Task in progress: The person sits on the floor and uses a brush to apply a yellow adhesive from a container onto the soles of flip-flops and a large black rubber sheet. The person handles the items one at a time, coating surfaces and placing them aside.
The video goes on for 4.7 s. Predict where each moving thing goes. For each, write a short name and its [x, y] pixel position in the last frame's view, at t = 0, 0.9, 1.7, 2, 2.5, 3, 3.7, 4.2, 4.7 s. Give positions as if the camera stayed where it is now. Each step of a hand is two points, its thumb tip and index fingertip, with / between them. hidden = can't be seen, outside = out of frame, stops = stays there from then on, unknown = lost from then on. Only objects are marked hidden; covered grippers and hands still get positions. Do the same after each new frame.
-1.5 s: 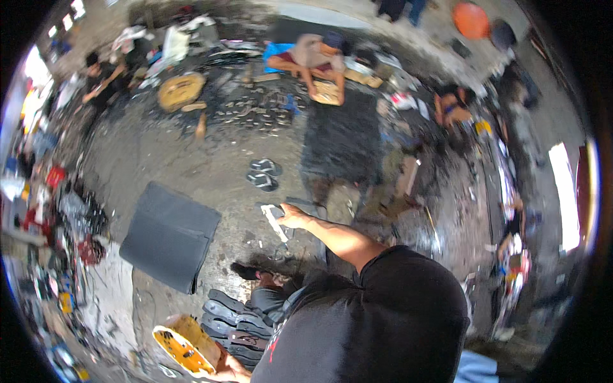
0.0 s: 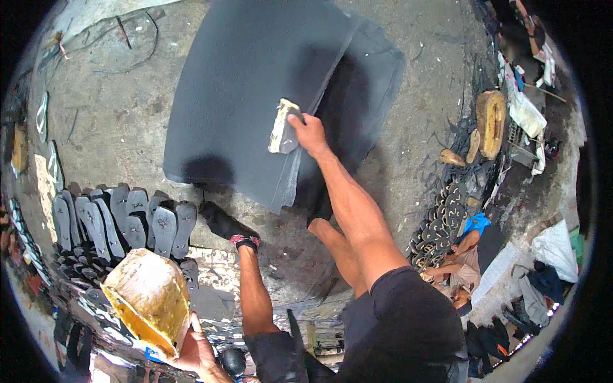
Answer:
yellow plastic glue container: [148, 301] [99, 322] [107, 270] [130, 280] [70, 306] [27, 243] hidden outside outside
flat glue spreader: [284, 127] [151, 111] [280, 93] [250, 82] [51, 84] [175, 66] [319, 120] [283, 81] outside
large black rubber sheet: [287, 105] [287, 105] [287, 105] [249, 88] [177, 51] [250, 85] stops
left hand: [157, 348]/[154, 316] [99, 380]/[94, 347] [94, 306]/[98, 273] [104, 329]/[107, 303] [69, 358]/[66, 330] unknown
right hand: [289, 115]/[294, 119] [162, 108]/[175, 110] [298, 88]/[298, 92] [252, 68]/[264, 70] [50, 84]/[59, 77] [178, 63]/[188, 69] [315, 118]/[322, 125] [288, 85]/[298, 96] outside

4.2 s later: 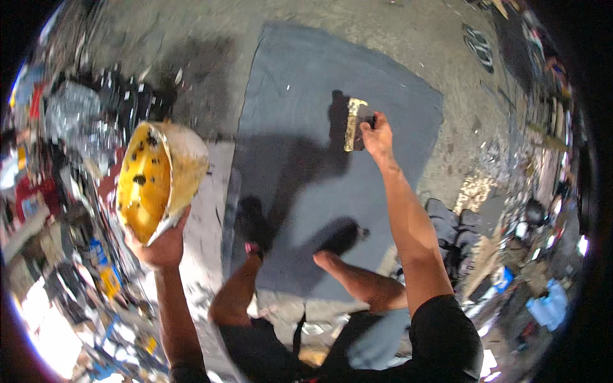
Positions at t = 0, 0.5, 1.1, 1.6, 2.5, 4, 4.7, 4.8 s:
yellow plastic glue container: [160, 180] [213, 94] [397, 120] [433, 132] [312, 189] stops
flat glue spreader: [357, 125] [232, 167] [436, 169] [431, 150] [392, 143] [343, 112] [367, 237] [362, 257]
left hand: [122, 228]/[132, 192] [156, 123]/[173, 95] [377, 109]/[384, 67] [422, 116]/[404, 79] [284, 186]/[286, 163] [265, 145]/[262, 128] [275, 123]/[287, 107] [282, 123]/[294, 110]
right hand: [364, 122]/[371, 112] [244, 167]/[239, 159] [433, 181]/[442, 173] [424, 166]/[436, 156] [398, 140]/[402, 142] [353, 108]/[339, 107] [371, 245]/[368, 234] [366, 263]/[364, 252]

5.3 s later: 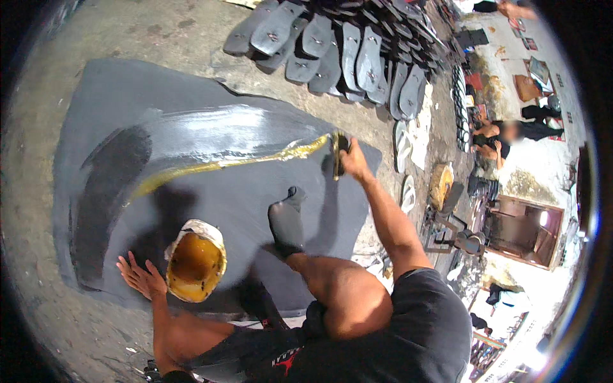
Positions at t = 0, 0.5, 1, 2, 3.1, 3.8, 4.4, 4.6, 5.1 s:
yellow plastic glue container: [196, 260] [196, 260] [196, 260] [196, 260] [196, 260] [189, 302] [230, 359] stops
flat glue spreader: [339, 154] [244, 112] [148, 83] [79, 179] [300, 141] [353, 131] [283, 140] [228, 141] [116, 204]
left hand: [143, 263]/[126, 255] [150, 264]/[131, 256] [155, 264]/[136, 256] [158, 260]/[137, 251] [145, 286]/[137, 280] [194, 329]/[188, 320] [251, 365]/[247, 356] [264, 360]/[259, 365] [242, 277]/[223, 282]
right hand: [336, 147]/[342, 135] [244, 105]/[252, 101] [146, 80]/[154, 77] [76, 181]/[73, 178] [312, 131]/[295, 140] [366, 137]/[358, 122] [285, 136]/[289, 127] [227, 133]/[230, 125] [109, 206]/[110, 195]

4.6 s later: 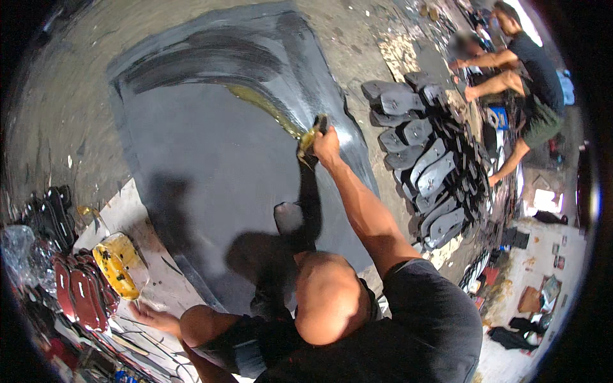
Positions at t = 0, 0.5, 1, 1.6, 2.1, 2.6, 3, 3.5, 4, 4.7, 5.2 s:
flat glue spreader: [311, 139] [210, 81] [136, 95] [196, 120] [330, 202] [344, 264] [381, 271] [370, 263] [377, 242] [349, 161] [353, 243]
left hand: [141, 302]/[131, 302] [212, 227]/[197, 212] [214, 224]/[200, 211] [212, 227]/[198, 213] [197, 225]/[186, 210] [234, 190]/[221, 174] [230, 188]/[216, 172] [229, 186]/[214, 170] [228, 188]/[212, 172] [231, 198]/[221, 184] [233, 198]/[223, 181]
right hand: [317, 133]/[323, 132] [207, 74]/[214, 72] [137, 97]/[138, 91] [203, 109]/[194, 121] [342, 202]/[329, 196] [354, 274]/[347, 261] [377, 278]/[386, 268] [369, 256]/[368, 258] [375, 246]/[380, 242] [356, 179]/[351, 164] [365, 249]/[359, 239]

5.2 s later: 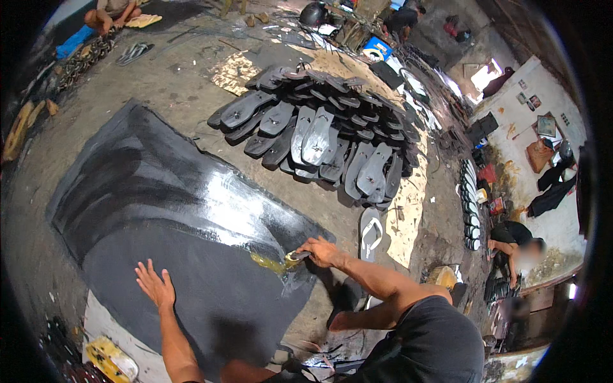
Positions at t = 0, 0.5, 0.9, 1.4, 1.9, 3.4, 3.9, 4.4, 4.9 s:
flat glue spreader: [296, 258] [280, 244] [215, 222] [119, 224] [87, 265] [307, 295] [213, 259] [249, 231] [143, 216]
large black rubber sheet: [187, 239] [187, 239] [187, 239] [187, 239] [187, 239] [187, 239] [206, 263] [191, 241] [190, 265]
left hand: [163, 276]/[149, 266] [175, 328]/[161, 319] [181, 329]/[165, 319] [185, 327]/[168, 317] [183, 325]/[168, 316] [196, 366]/[179, 365] [197, 368]/[195, 365] [178, 337]/[172, 338] [159, 343]/[146, 339]
right hand: [313, 255]/[300, 250] [284, 241]/[286, 237] [213, 214]/[220, 209] [116, 229]/[118, 228] [89, 260]/[87, 260] [324, 289]/[306, 291] [230, 259]/[207, 244] [238, 221]/[240, 213] [138, 216]/[144, 208]

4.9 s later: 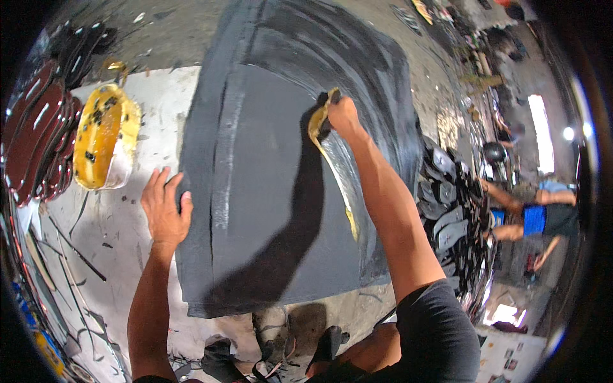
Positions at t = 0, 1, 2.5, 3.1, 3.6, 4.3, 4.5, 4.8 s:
flat glue spreader: [328, 108] [227, 229] [274, 137] [272, 299] [364, 195] [300, 212] [305, 268] [308, 295]
left hand: [184, 196]/[178, 175] [191, 193]/[184, 172] [186, 193]/[179, 173] [185, 186]/[178, 168] [181, 188]/[175, 171] [177, 189]/[174, 172] [166, 181]/[162, 169] [94, 178]/[97, 172]
right hand: [328, 103]/[334, 106] [248, 237]/[233, 227] [285, 144]/[274, 132] [288, 305]/[269, 295] [367, 194]/[367, 180] [318, 217]/[301, 209] [322, 271]/[307, 265] [326, 301]/[310, 292]

